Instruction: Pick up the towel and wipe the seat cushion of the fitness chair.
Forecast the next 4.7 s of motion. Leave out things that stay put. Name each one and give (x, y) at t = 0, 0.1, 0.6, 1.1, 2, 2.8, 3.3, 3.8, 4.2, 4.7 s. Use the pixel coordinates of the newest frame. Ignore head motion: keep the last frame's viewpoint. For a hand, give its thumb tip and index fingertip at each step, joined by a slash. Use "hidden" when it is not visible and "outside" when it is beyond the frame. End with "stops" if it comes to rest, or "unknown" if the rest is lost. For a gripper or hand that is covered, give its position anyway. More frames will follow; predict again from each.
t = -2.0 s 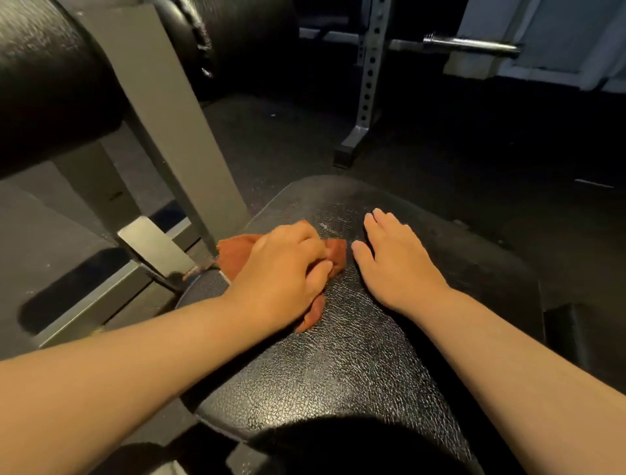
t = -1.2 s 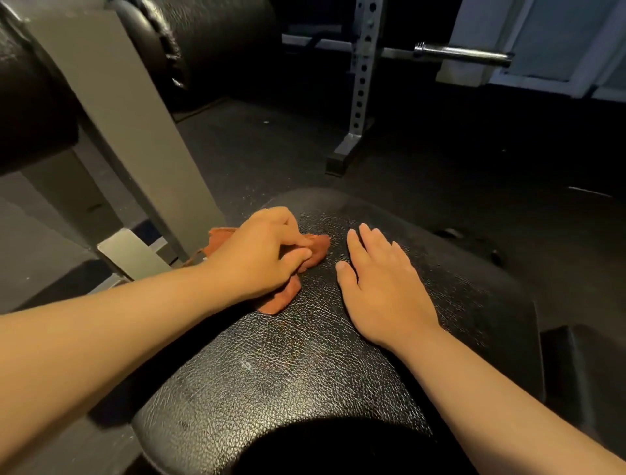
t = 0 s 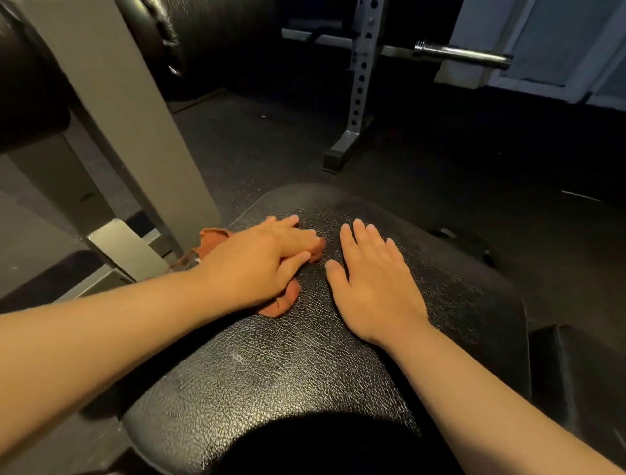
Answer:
orange towel: (269, 266) (268, 238) (265, 228) (265, 268) (270, 239) (286, 238) (271, 240) (278, 224) (267, 252) (261, 306)
left hand: (305, 255)/(325, 247) (298, 220)/(309, 219) (303, 210)/(307, 205) (312, 247)/(317, 251) (288, 223)/(264, 210) (305, 221)/(295, 224) (306, 238)/(324, 233) (298, 216)/(304, 206) (291, 242)/(292, 234) (223, 273)/(263, 255)
right hand: (332, 258)/(346, 221) (330, 257)/(345, 220) (330, 257)/(344, 220) (330, 259)/(345, 221) (330, 257)/(346, 219) (329, 258)/(345, 219) (333, 263)/(348, 220) (337, 260)/(351, 216) (340, 269)/(333, 220) (236, 336)/(248, 250)

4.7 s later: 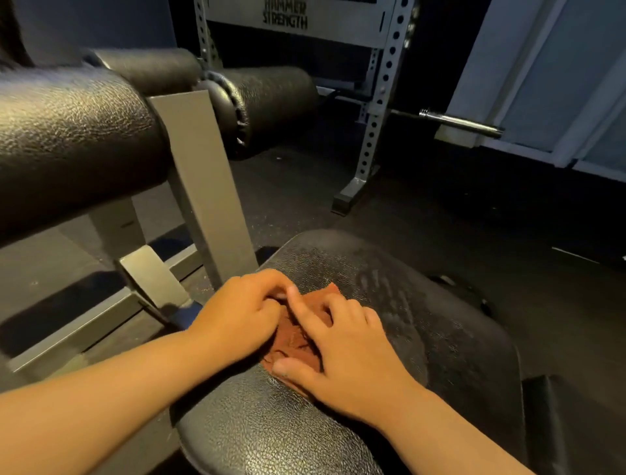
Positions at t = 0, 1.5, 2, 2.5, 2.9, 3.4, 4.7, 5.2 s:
orange towel: (296, 336) (364, 298) (356, 278) (359, 278) (373, 299) (375, 289) (377, 302) (361, 308)
left hand: (266, 305)/(298, 292) (289, 303)/(303, 279) (292, 304)/(306, 281) (296, 305)/(308, 282) (298, 307)/(309, 283) (297, 307)/(308, 284) (293, 301)/(303, 270) (293, 302)/(304, 271)
right hand: (279, 360)/(289, 287) (363, 282)/(364, 285) (334, 275)/(322, 258) (331, 267)/(325, 262) (323, 284)/(325, 291) (326, 268)/(330, 275) (316, 294)/(302, 275) (317, 302)/(304, 262)

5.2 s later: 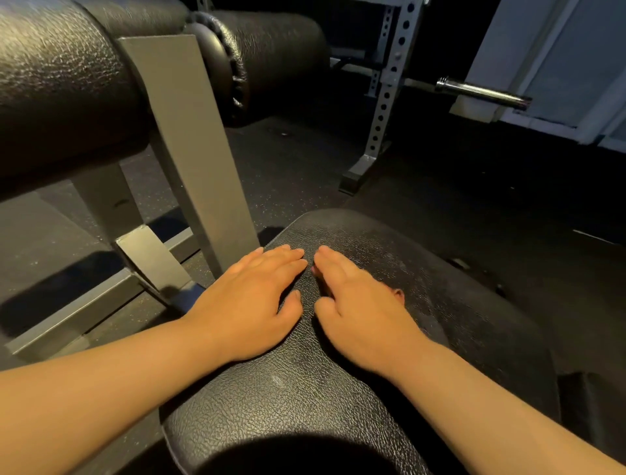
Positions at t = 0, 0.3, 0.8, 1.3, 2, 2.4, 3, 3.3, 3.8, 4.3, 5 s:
orange towel: (377, 299) (405, 309) (406, 294) (452, 331) (380, 333) (413, 277) (335, 277) (390, 253) (368, 237) (330, 219) (362, 316)
left hand: (299, 291)/(311, 255) (298, 291)/(311, 255) (301, 293)/(311, 257) (302, 301)/(307, 263) (321, 307)/(319, 269) (311, 306)/(317, 259) (311, 300)/(318, 251) (312, 301)/(319, 251) (293, 284)/(297, 241) (289, 284)/(291, 241) (293, 293)/(290, 254)
right hand: (326, 290)/(312, 246) (393, 272)/(387, 244) (404, 270)/(401, 264) (458, 316)/(458, 299) (380, 322)/(375, 317) (425, 274)/(426, 267) (347, 267)/(336, 242) (405, 248)/(402, 236) (380, 232)/(381, 224) (322, 216)/(337, 211) (374, 317)/(380, 281)

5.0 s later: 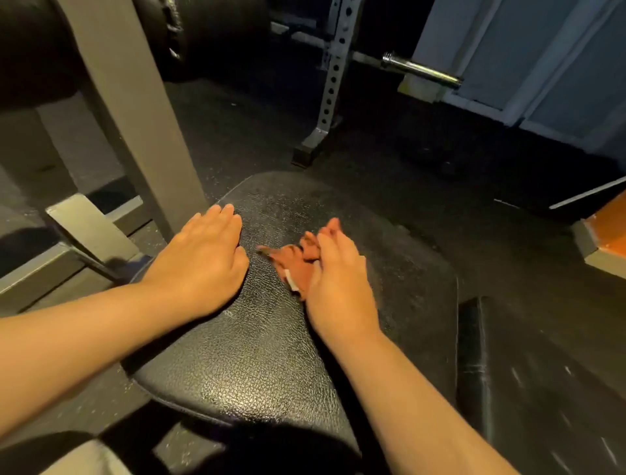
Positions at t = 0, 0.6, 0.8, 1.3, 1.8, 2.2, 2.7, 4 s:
orange towel: (305, 261) (239, 318) (271, 341) (367, 305) (354, 306) (382, 330) (495, 416) (565, 410)
left hand: (241, 243)/(238, 210) (227, 267)/(232, 233) (227, 267)/(232, 234) (298, 295)/(305, 251) (286, 308)/(293, 278) (360, 326)/(355, 278) (476, 403)/(471, 346) (572, 426)/(526, 355)
right hand: (315, 260)/(321, 232) (230, 316)/(253, 270) (292, 342)/(277, 292) (383, 306)/(382, 273) (361, 304)/(364, 276) (384, 334)/(382, 298) (498, 425)/(484, 374) (576, 411)/(540, 369)

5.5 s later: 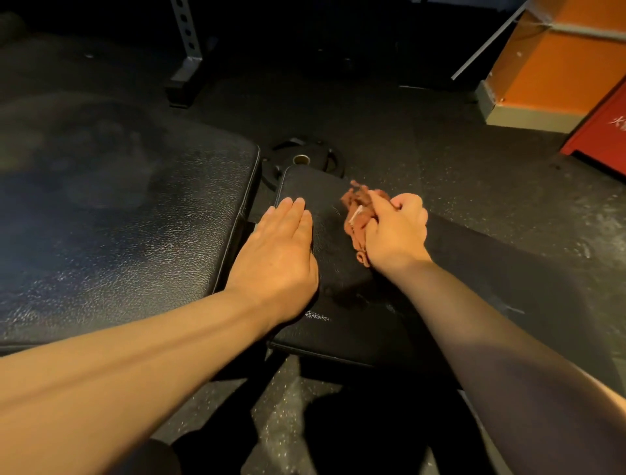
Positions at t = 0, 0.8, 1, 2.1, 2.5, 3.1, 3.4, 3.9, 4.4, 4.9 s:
orange towel: (362, 217) (374, 221) (348, 221) (415, 275) (416, 282) (388, 294) (421, 254) (407, 260) (398, 278) (407, 265)
left hand: (309, 244)/(307, 202) (312, 242)/(309, 200) (311, 242)/(307, 199) (292, 263)/(300, 220) (309, 269)/(301, 224) (338, 276)/(322, 229) (345, 279)/(332, 232) (350, 279)/(338, 230) (351, 278)/(339, 230) (355, 277)/(350, 231)
right hand: (370, 209)/(364, 190) (376, 216)/(360, 209) (353, 216)/(346, 214) (417, 272)/(413, 262) (419, 286)/(423, 272) (385, 324)/(379, 279) (411, 253)/(405, 241) (402, 261)/(383, 245) (416, 277)/(420, 245) (393, 257)/(384, 237)

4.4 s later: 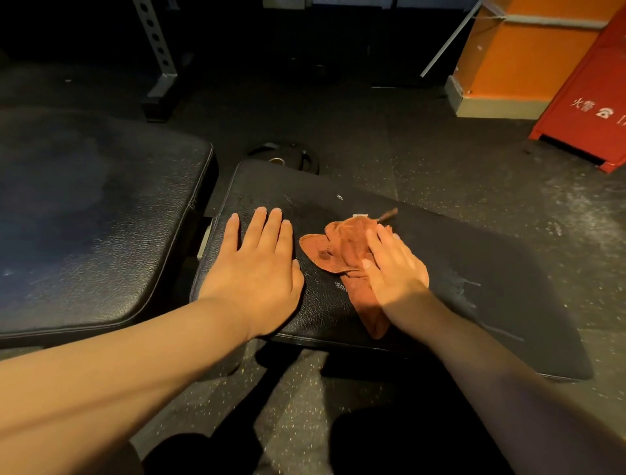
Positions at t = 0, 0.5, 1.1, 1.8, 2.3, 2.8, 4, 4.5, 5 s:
orange towel: (354, 260) (358, 245) (342, 274) (391, 241) (385, 268) (380, 253) (363, 249) (364, 227) (339, 254)
left hand: (296, 257)/(287, 215) (300, 255)/(297, 215) (300, 252)/(298, 216) (299, 254)/(299, 220) (302, 258)/(299, 219) (305, 259)/(300, 219) (300, 261)/(299, 218) (301, 261)/(298, 218) (295, 254)/(289, 214)
right hand: (370, 257)/(373, 226) (342, 237)/(337, 221) (350, 264)/(372, 278) (332, 209)/(327, 219) (390, 253)/(392, 224) (351, 255)/(344, 224) (375, 251)/(388, 254) (334, 189)/(337, 216) (313, 265)/(315, 229)

